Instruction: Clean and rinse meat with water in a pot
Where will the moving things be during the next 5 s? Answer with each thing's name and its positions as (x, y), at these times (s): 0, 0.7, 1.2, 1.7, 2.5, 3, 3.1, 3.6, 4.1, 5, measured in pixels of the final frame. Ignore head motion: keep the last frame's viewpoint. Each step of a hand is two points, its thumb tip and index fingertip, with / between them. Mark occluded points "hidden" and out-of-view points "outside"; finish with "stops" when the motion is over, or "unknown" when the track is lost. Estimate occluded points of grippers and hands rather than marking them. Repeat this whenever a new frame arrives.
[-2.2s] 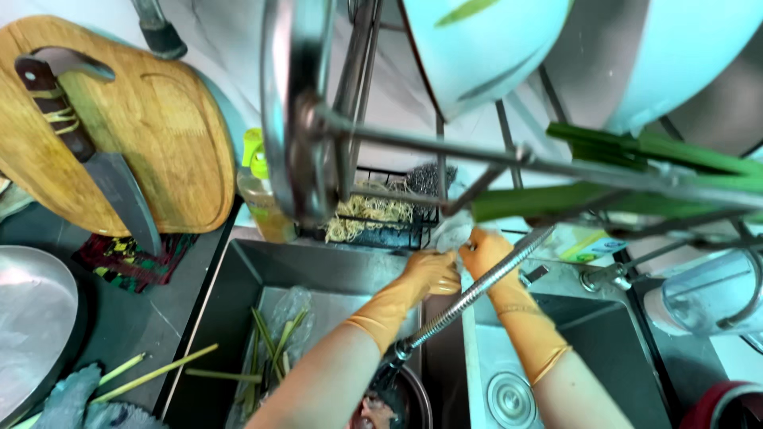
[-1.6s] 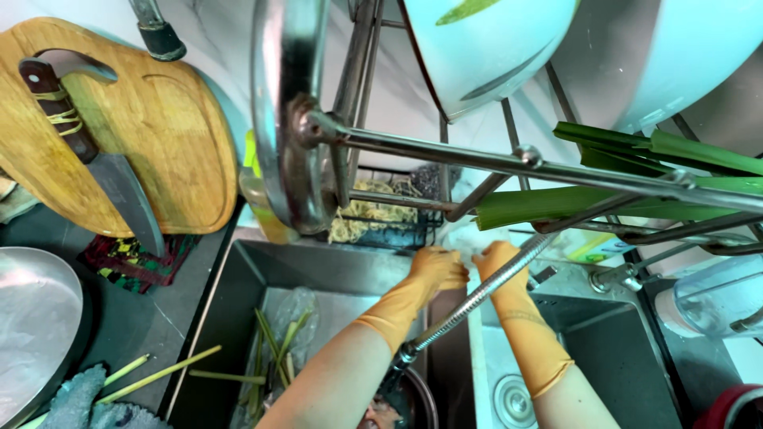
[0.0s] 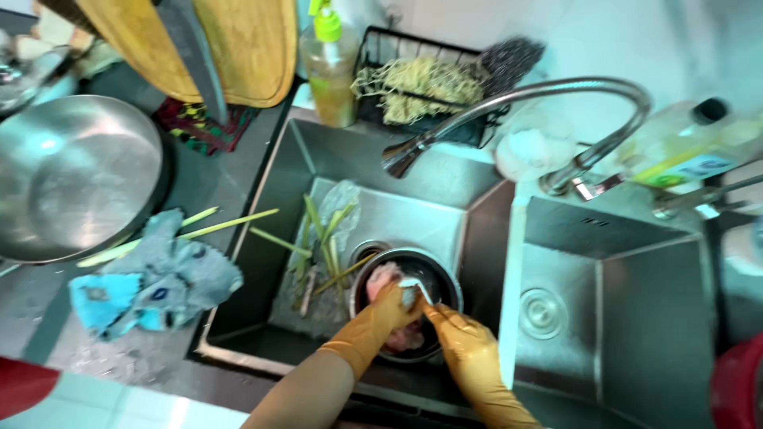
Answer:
small white spoon: (415, 286) (486, 212) (545, 150) (433, 263) hidden hidden hidden hidden hidden hidden
pale pink pig ear: (386, 286) (386, 286) (386, 286) (386, 286) (388, 301) (389, 285) (385, 279) (390, 285) (378, 275) (394, 304)
left hand: (415, 290)/(413, 277) (438, 254)/(440, 259) (416, 247)/(421, 250) (420, 285)/(413, 282) (378, 294)/(380, 262) (399, 281)/(393, 289) (399, 273)/(389, 287) (372, 262)/(379, 269) (375, 267)/(377, 272) (402, 270)/(400, 276)
right hand: (442, 326)/(428, 305) (530, 136)/(520, 139) (565, 154)/(560, 151) (452, 290)/(446, 275) (412, 275)/(414, 264) (401, 275)/(414, 274) (407, 285)/(416, 284) (429, 299)/(426, 284) (400, 299)/(411, 281) (416, 282)/(424, 276)

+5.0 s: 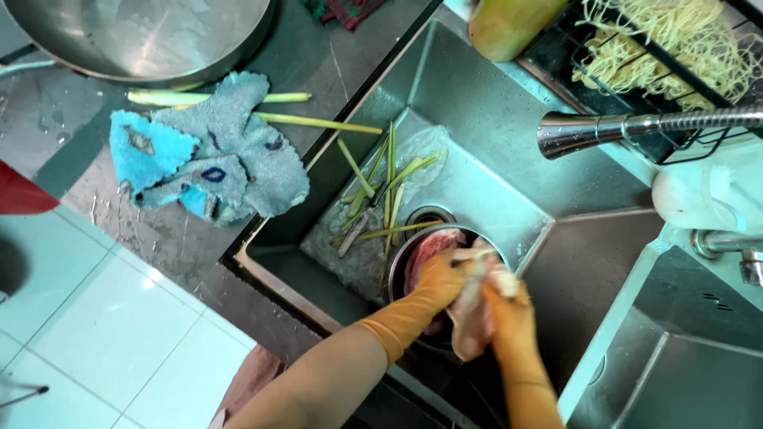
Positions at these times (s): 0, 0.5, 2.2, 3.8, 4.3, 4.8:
pale pink pig ear: (477, 304) (452, 305) (429, 265) stops
reddish piece of raw pork: (429, 253) (429, 253) (465, 296) (469, 327) (474, 312) (510, 285)
left hand: (478, 260)/(467, 264) (462, 273)/(455, 263) (424, 226)/(412, 228) (474, 271)/(471, 283) (463, 261)/(472, 264) (501, 281)/(488, 264)
right hand: (486, 280)/(494, 275) (465, 276)/(478, 277) (453, 298)/(470, 276) (480, 282)/(482, 267) (476, 273)/(478, 252) (490, 253)/(478, 260)

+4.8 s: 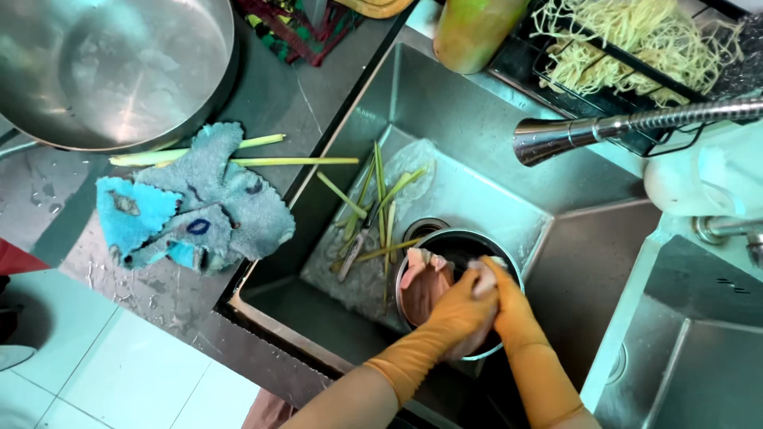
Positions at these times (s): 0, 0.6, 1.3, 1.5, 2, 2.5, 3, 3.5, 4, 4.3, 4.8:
pale pink pig ear: (424, 284) (424, 284) (424, 279) (398, 274) (402, 289) (457, 297) (459, 290) (466, 266) (457, 335) (462, 333) (465, 322)
reddish piece of raw pork: (479, 304) (475, 321) (466, 291) (466, 291) (466, 291) (466, 291) hidden hidden hidden hidden hidden
left hand: (493, 290)/(480, 273) (476, 343)/(462, 329) (412, 272)/(403, 264) (401, 263)/(387, 254) (411, 268)/(410, 263) (447, 287)/(448, 263) (448, 265)/(446, 257) (474, 294)/(456, 251) (481, 284)/(465, 270) (480, 286)/(453, 286) (491, 281)/(491, 227)
right hand: (484, 261)/(474, 269) (497, 278)/(498, 275) (442, 252)/(431, 247) (412, 276)/(406, 264) (424, 311)/(431, 316) (467, 285)/(463, 271) (480, 271)/(477, 277) (481, 276)/(480, 270) (477, 286)/(476, 276) (483, 282)/(479, 275) (494, 283)/(489, 292)

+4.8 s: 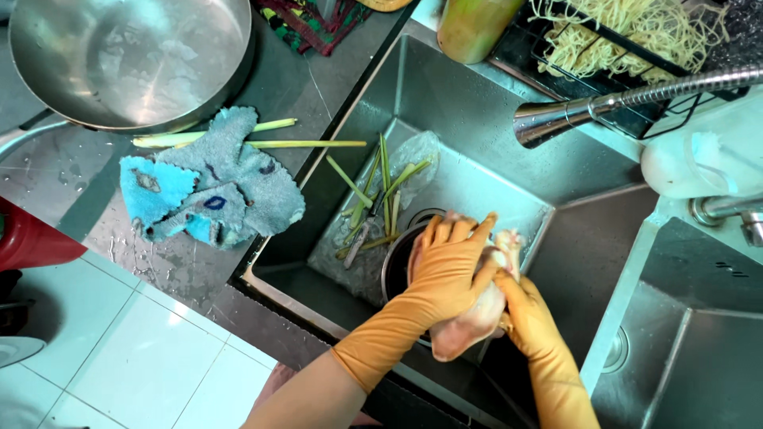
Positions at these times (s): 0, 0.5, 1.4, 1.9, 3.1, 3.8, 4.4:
pale pink pig ear: (470, 310) (472, 312) (474, 343) (470, 337) (480, 339) (469, 341) (468, 337)
left hand: (495, 270)/(494, 218) (485, 257)/(503, 243) (472, 286)/(493, 260) (466, 303)/(474, 290) (481, 278)/(478, 267) (468, 270)/(472, 271) (474, 274)/(500, 256)
right hand: (497, 274)/(493, 283) (493, 273)/(485, 285) (482, 301)/(481, 318) (484, 318)/(470, 305) (491, 295)/(477, 293) (481, 283)/(478, 286) (488, 289)/(467, 280)

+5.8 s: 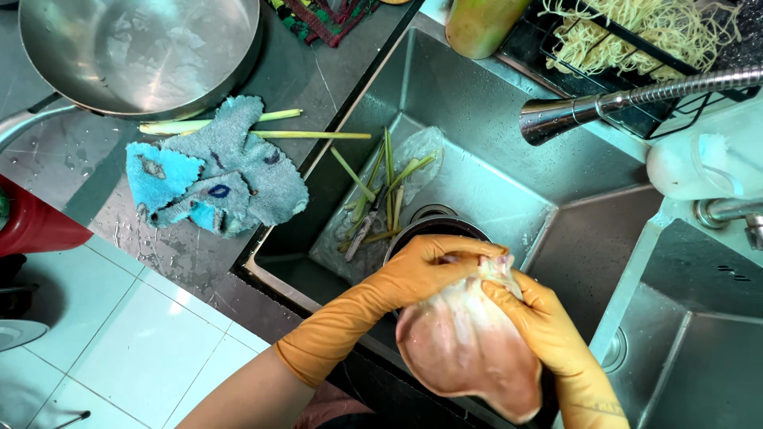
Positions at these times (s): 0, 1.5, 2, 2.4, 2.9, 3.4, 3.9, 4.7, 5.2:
round steel pot with dark interior: (444, 276) (444, 276) (440, 272) (435, 270) (430, 265) (437, 267) (443, 239) stops
pale pink pig ear: (472, 340) (458, 290) (424, 285) (424, 285) (424, 285) (425, 286) (426, 218) (433, 211) (453, 224)
reddish piece of raw pork: hidden hidden (459, 255) (442, 248) (468, 247) (423, 239) (427, 251) (434, 271) (434, 271)
left hand: (485, 268)/(504, 257) (419, 245)/(414, 241) (421, 252)/(416, 247) (408, 241)/(400, 239) (411, 235)/(399, 231) (415, 240)/(405, 242) (415, 234)/(408, 243) (412, 242)/(409, 240) (410, 228)/(406, 226)
right hand: (488, 292)/(477, 281) (444, 273)/(456, 255) (435, 285)/(427, 238) (425, 252)/(460, 239) (459, 245)/(480, 232) (430, 232)/(442, 237) (425, 262)/(435, 206) (435, 231)/(433, 227) (414, 268)/(420, 227)

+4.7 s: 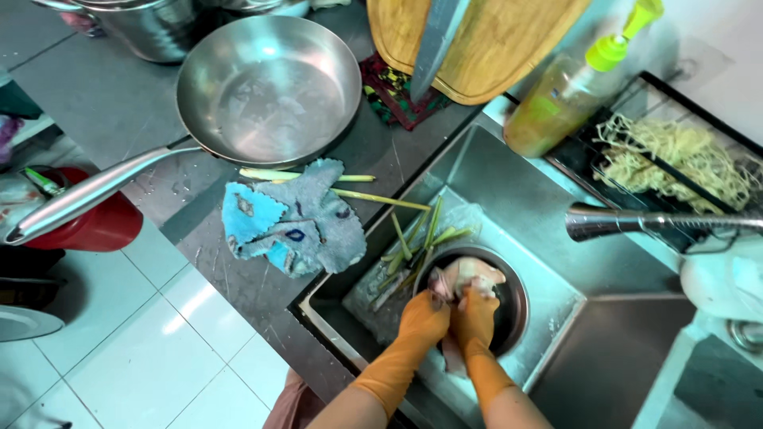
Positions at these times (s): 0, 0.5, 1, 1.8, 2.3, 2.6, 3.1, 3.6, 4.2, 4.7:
round steel pot with dark interior: (471, 302) (477, 304) (471, 299) (474, 304) (475, 304) (466, 314) (466, 314) (466, 314) (465, 329) (463, 320)
pale pink pig ear: (465, 280) (486, 297) (493, 286) (481, 285) (481, 292) (493, 330) (476, 287) (455, 307) (473, 333) (460, 298)
left hand: (442, 306)/(437, 303) (445, 293)/(439, 289) (437, 290)/(435, 289) (461, 325)/(443, 327) (447, 298)/(441, 293) (452, 333)/(443, 289) (461, 314)/(468, 302) (437, 319)/(462, 282) (442, 279)/(441, 272) (430, 264)/(423, 266)
right hand: (461, 298)/(460, 294) (439, 332)/(450, 293) (497, 297)/(510, 290) (483, 308)/(518, 298) (467, 307)/(497, 294) (490, 347)/(513, 321) (495, 322)/(493, 312) (455, 321)/(472, 290) (425, 353)/(428, 314) (463, 317)/(485, 303)

